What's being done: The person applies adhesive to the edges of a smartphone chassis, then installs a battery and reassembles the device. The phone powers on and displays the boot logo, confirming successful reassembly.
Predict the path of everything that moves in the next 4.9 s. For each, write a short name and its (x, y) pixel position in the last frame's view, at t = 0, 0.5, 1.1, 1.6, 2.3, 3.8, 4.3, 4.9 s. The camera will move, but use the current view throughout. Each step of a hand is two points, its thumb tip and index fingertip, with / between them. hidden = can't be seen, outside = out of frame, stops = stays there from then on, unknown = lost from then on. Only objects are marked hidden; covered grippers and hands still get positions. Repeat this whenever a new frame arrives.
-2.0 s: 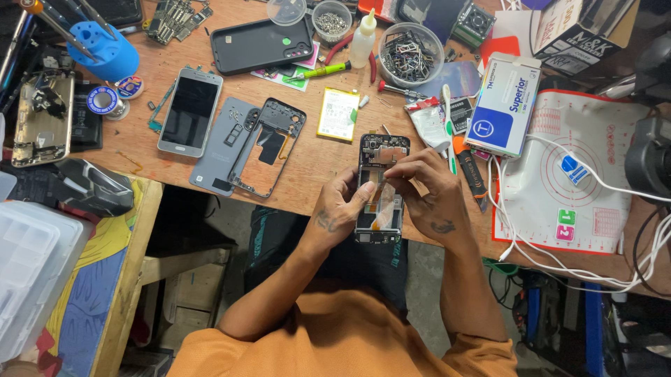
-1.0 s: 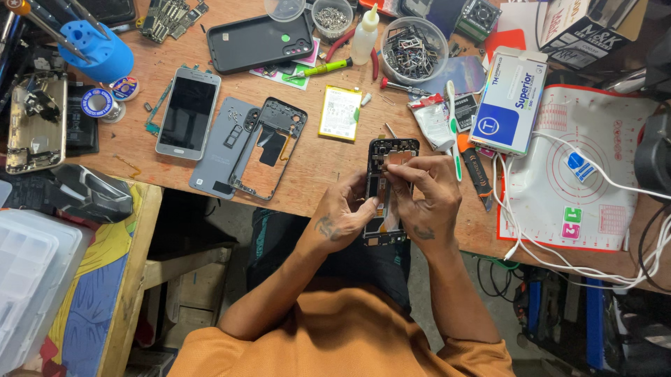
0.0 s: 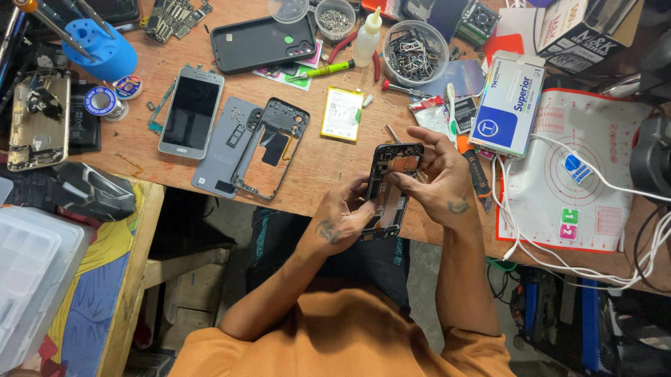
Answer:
black smartphone with open back: (391, 192) (390, 192) (383, 191) (382, 190) (374, 182) (376, 195) (325, 169) (300, 164)
left hand: (378, 201)/(385, 182) (381, 185)/(386, 180) (374, 182)/(378, 182) (368, 172)/(378, 177) (370, 181)/(371, 169) (368, 191)/(373, 178) (317, 166)/(321, 168) (292, 163)/(295, 164)
right hand: (391, 177)/(410, 131) (389, 175)/(403, 137) (385, 179)/(399, 145) (386, 168)/(400, 132) (371, 197)/(400, 133) (368, 181)/(373, 165) (361, 118)/(377, 125) (368, 107)/(378, 111)

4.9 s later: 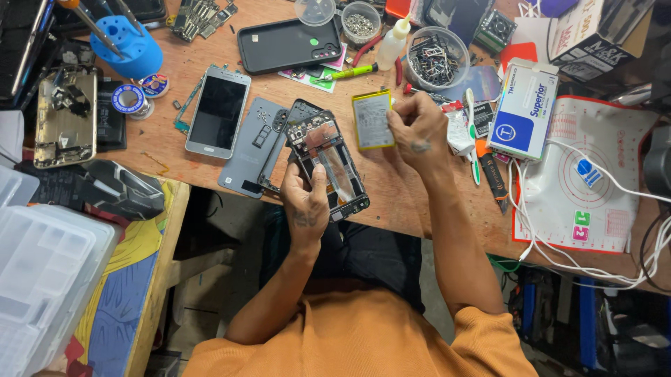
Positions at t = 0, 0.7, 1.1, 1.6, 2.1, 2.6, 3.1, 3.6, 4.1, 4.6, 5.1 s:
black smartphone with open back: (328, 167) (368, 171) (375, 173) (377, 173) (378, 172) (384, 173) (384, 178) (389, 187) (392, 192) stops
yellow-edged phone battery: (373, 119) (387, 180) (382, 186) (381, 188) (387, 185) (393, 186) (392, 192) (394, 201) (395, 205) stops
left hand: (320, 166)/(322, 167) (355, 167)/(365, 163) (358, 168)/(373, 170) (357, 167)/(372, 168) (368, 169)/(376, 167) (385, 177)/(382, 169) (389, 180)/(384, 171) (390, 189)/(389, 176) (393, 196)/(393, 183) stops
right hand: (391, 112)/(401, 115) (405, 174)/(416, 167) (399, 178)/(409, 173) (400, 184)/(393, 182) (401, 184)/(404, 172) (403, 186)/(408, 176) (405, 181)/(413, 163) (408, 182)/(407, 166) (410, 182)/(416, 172) (413, 184)/(414, 172) (411, 184)/(409, 171)

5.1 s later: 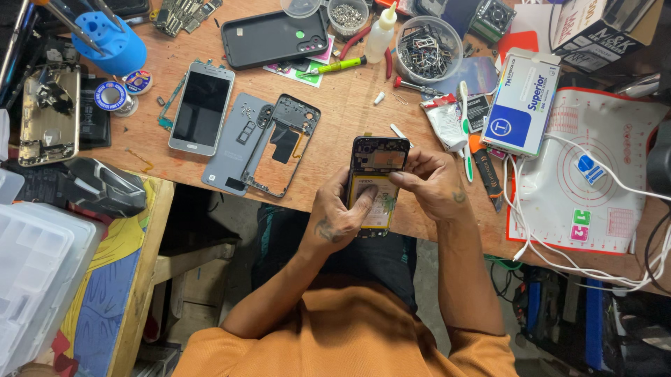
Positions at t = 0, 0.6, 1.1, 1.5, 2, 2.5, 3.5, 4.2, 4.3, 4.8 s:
black smartphone with open back: (374, 187) (375, 189) (372, 189) (371, 189) (370, 185) (369, 167) (362, 169) stops
yellow-edged phone battery: (372, 202) (373, 204) (370, 204) (369, 204) (369, 198) (371, 180) (365, 184) hidden hidden hidden
left hand: (374, 190)/(375, 176) (375, 192)/(373, 176) (371, 192)/(371, 178) (372, 191)/(370, 176) (369, 184)/(370, 170) (349, 167)/(362, 148) (366, 179)/(369, 154) (373, 186)/(367, 156) stops
right hand: (396, 178)/(395, 164) (395, 177)/(394, 165) (394, 175)/(392, 163) (393, 175)/(391, 166) (395, 172)/(389, 161) (393, 193)/(387, 170) (392, 181)/(389, 167) (381, 177)/(379, 151) stops

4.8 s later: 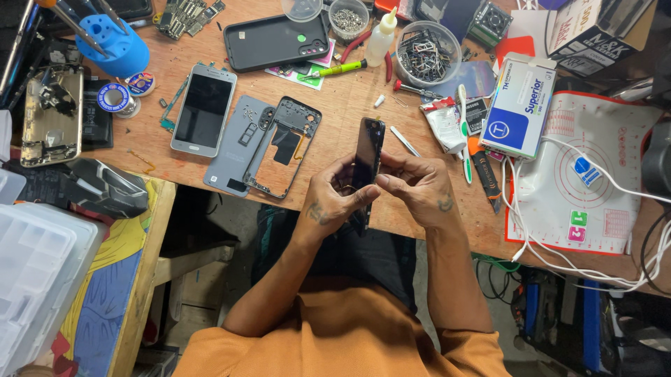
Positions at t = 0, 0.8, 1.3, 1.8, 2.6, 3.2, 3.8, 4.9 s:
black smartphone with open back: (366, 174) (367, 175) (368, 176) (368, 176) (369, 176) (369, 176) (370, 177) (367, 159)
left hand: (378, 189)/(369, 155) (383, 190)/(372, 155) (384, 192)/(371, 158) (385, 191)/(374, 161) (387, 192)/(376, 162) (387, 192)/(374, 159) (387, 192)/(374, 158) (357, 158)/(353, 134)
right hand: (381, 180)/(379, 154) (382, 179)/(380, 157) (383, 180)/(381, 158) (385, 179)/(382, 157) (385, 180)/(381, 157) (385, 179)/(382, 156) (387, 179)/(383, 157) (390, 165)/(384, 133)

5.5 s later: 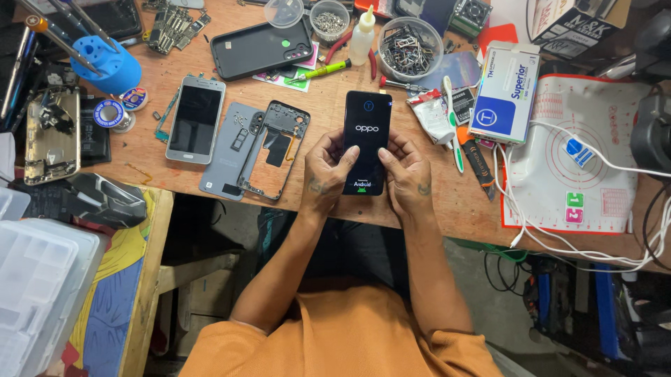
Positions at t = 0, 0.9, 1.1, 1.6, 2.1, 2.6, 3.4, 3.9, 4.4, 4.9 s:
black smartphone with open back: (365, 145) (367, 150) (368, 152) (371, 157) (368, 159) (367, 157) stops
left hand: (357, 149)/(354, 130) (358, 158)/(352, 135) (359, 160)/(354, 136) (360, 164)/(358, 143) (357, 167)/(355, 143) (357, 164)/(355, 142) stops
right hand: (380, 152)/(383, 129) (385, 159)/(387, 135) (380, 167)/(388, 138) (382, 173)/(392, 147) (377, 176)/(388, 149) (377, 173)/(384, 147) stops

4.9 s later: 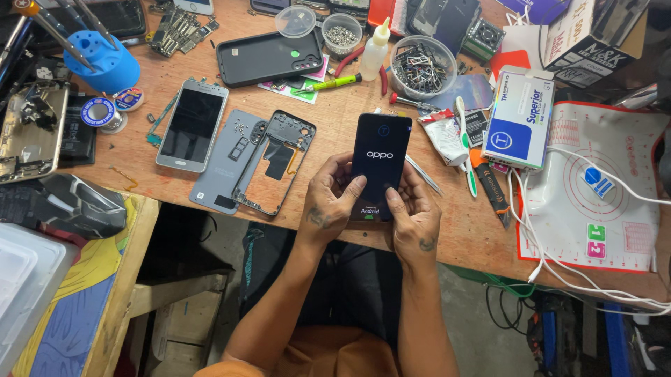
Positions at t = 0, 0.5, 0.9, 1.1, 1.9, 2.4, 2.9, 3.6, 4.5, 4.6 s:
black smartphone with open back: (377, 169) (377, 170) (376, 170) (377, 170) (365, 180) (364, 179) (366, 183) (367, 185) (374, 188) (374, 188)
white and red glue tube: (443, 136) (443, 136) (443, 136) (443, 136) (443, 136) (443, 136) (445, 136) (447, 138) (415, 178) (413, 179)
left hand: (366, 177)/(364, 154) (364, 178)/(362, 155) (365, 179)/(363, 155) (364, 178)/(363, 155) (358, 181)/(354, 165) (357, 180)/(350, 165) (361, 183)/(353, 170) (363, 205)/(336, 175) (424, 196)/(434, 179) (421, 197)/(432, 179)
right hand: (389, 190)/(400, 159) (387, 192)/(399, 160) (385, 192)/(397, 161) (385, 192)/(397, 161) (391, 195)/(405, 169) (436, 170)/(437, 154) (459, 175)/(475, 169) (482, 161)/(488, 162) (456, 185)/(453, 184) (455, 184)/(450, 185)

